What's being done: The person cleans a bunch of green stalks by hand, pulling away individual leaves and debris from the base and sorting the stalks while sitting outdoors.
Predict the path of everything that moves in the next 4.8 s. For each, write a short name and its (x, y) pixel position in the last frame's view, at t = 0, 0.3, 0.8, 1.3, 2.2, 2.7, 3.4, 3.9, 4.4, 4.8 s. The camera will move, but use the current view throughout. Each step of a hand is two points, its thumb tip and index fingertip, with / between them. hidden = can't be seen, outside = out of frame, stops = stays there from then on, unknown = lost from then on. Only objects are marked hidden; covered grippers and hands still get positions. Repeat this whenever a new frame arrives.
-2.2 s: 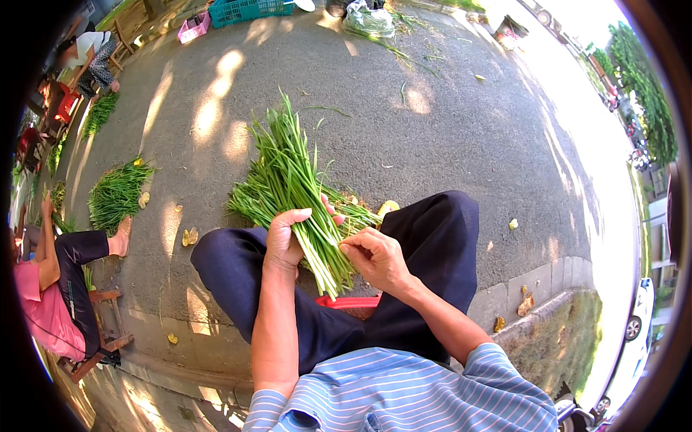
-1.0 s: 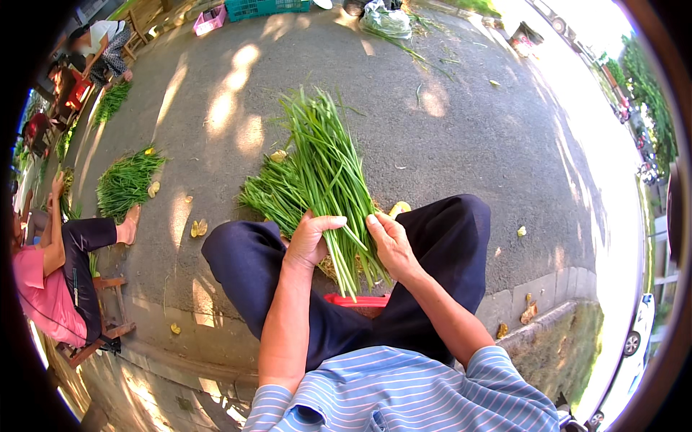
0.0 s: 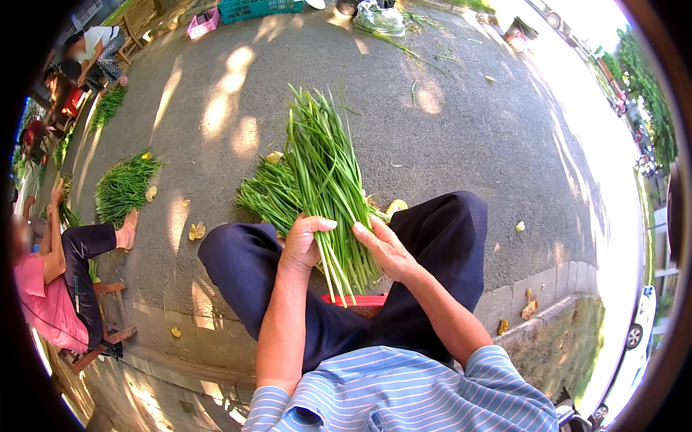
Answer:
bunch of trimmed green chive stalks: (330, 194) (329, 197) (331, 205) (319, 196) (315, 197) (320, 196) (322, 198) (316, 197) stops
left hand: (330, 224)/(340, 198) (331, 225)/(351, 193) (328, 228)/(359, 197) (328, 217)/(345, 201) (324, 224)/(341, 195) (331, 221)/(344, 195) (332, 219)/(345, 194) (329, 221)/(342, 193) stops
right hand: (356, 227)/(345, 216) (353, 232)/(345, 224) (357, 235)/(339, 240) (358, 231)/(349, 230) (355, 270)/(370, 276) (356, 259)/(363, 255) (357, 242)/(360, 243) (352, 250)/(353, 237) (348, 244)/(351, 247) (351, 242)/(353, 251)

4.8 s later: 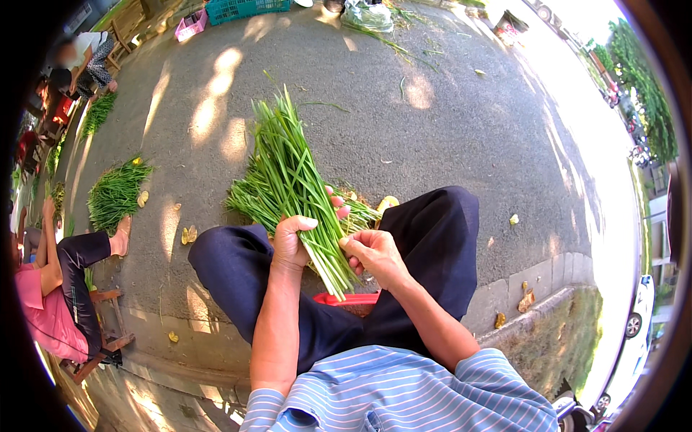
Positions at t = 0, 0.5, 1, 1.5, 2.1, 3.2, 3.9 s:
bunch of trimmed green chive stalks: (302, 197) (300, 197) (298, 196) (294, 200) (301, 194) (321, 194) (350, 205)
left hand: (310, 224)/(326, 189) (307, 224)/(326, 187) (306, 223)/(322, 189) (296, 223)/(315, 188) (311, 209)/(328, 193) (347, 221)/(346, 201) (365, 248)/(371, 224)
right hand: (341, 241)/(343, 251) (340, 243)/(343, 238) (343, 240)/(346, 243) (419, 205)/(423, 203) (335, 236)/(336, 226) (357, 214)/(360, 192) (360, 176)/(357, 164)

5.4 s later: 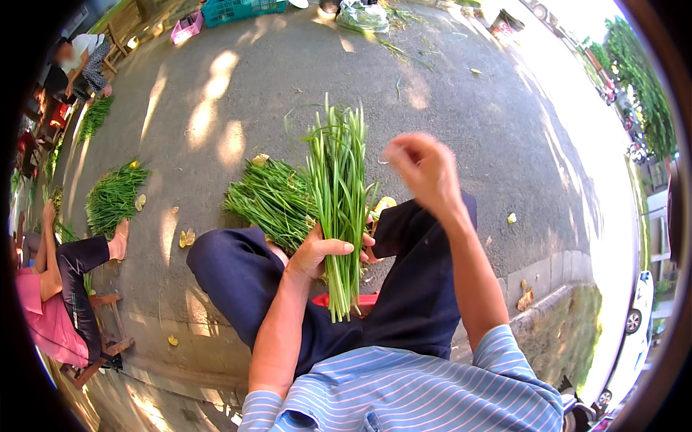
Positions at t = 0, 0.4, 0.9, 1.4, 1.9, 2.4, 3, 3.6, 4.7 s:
bunch of trimmed green chive stalks: (341, 208) (341, 207) (341, 207) (315, 200) (314, 200) (320, 203) (320, 200) (318, 194) (336, 195)
left hand: (350, 249)/(365, 219) (352, 250)/(361, 220) (351, 252)/(363, 224) (332, 229)/(341, 197) (326, 230)/(341, 194) (321, 234)/(344, 195) (325, 230)/(340, 190) (336, 216)/(329, 194) (312, 200)/(338, 202)
right hand: (384, 162)/(390, 158) (344, 227)/(343, 216) (351, 216)/(352, 215) (367, 229)/(365, 227) (326, 267)/(325, 254) (349, 232)/(331, 238) (347, 237)/(333, 232) (325, 258)/(336, 223) (360, 242)/(339, 240)

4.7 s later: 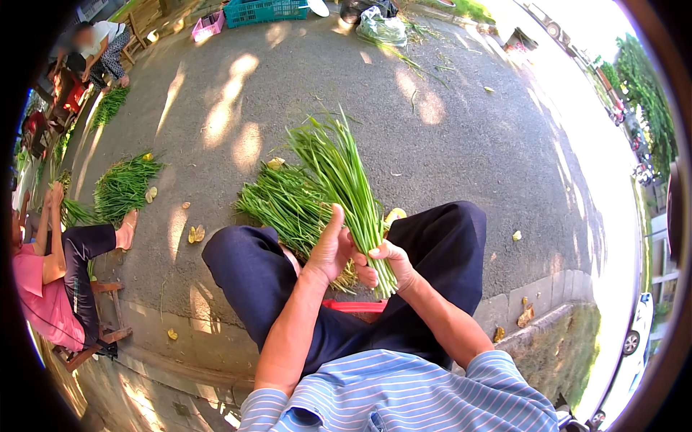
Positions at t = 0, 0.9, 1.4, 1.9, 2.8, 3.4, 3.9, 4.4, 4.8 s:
bunch of trimmed green chive stalks: (354, 202) (337, 208) (332, 209) (334, 210) (356, 197) (346, 133) (492, 138) (504, 172) (487, 131)
left hand: (330, 205)/(354, 209) (359, 220)/(352, 208) (348, 218)/(353, 207) (356, 214)/(352, 208) (346, 203)/(364, 208) (389, 177)/(385, 168) (515, 169)/(512, 166) (518, 217)/(520, 199) (517, 166)/(514, 159)
right hand: (375, 248)/(354, 245) (348, 259)/(346, 254) (355, 270)/(339, 268) (344, 271)/(343, 268) (358, 251)/(351, 245) (367, 222)/(377, 157) (451, 207)/(473, 152) (457, 226)/(482, 182) (467, 205)/(488, 167)

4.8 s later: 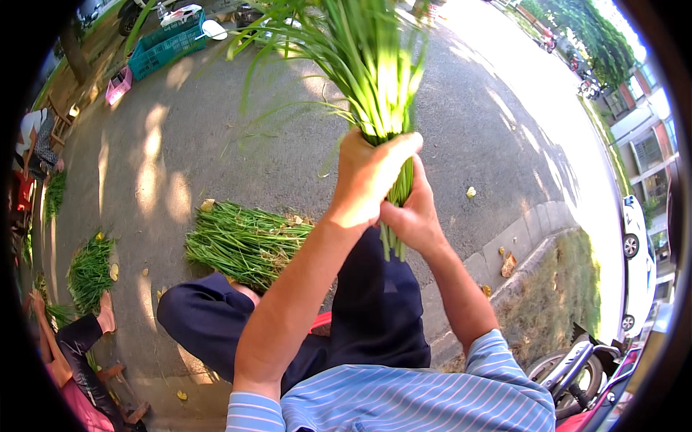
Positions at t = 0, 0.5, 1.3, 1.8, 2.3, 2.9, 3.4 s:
bunch of trimmed green chive stalks: (382, 108) (409, 164) (446, 212) (434, 224) (429, 215) (369, 264) (369, 264)
left hand: (414, 140)/(410, 132) (378, 152)/(370, 161) (240, 220)/(240, 217) (234, 223)/(235, 219) (207, 214)/(207, 208) (166, 223)/(168, 213) (151, 228)/(154, 218)
right hand: (371, 201)/(389, 148) (426, 199)/(419, 195) (433, 226)/(433, 227) (426, 229)/(425, 230) (418, 225)/(422, 230) (294, 287)/(307, 254) (296, 284)/(297, 258)

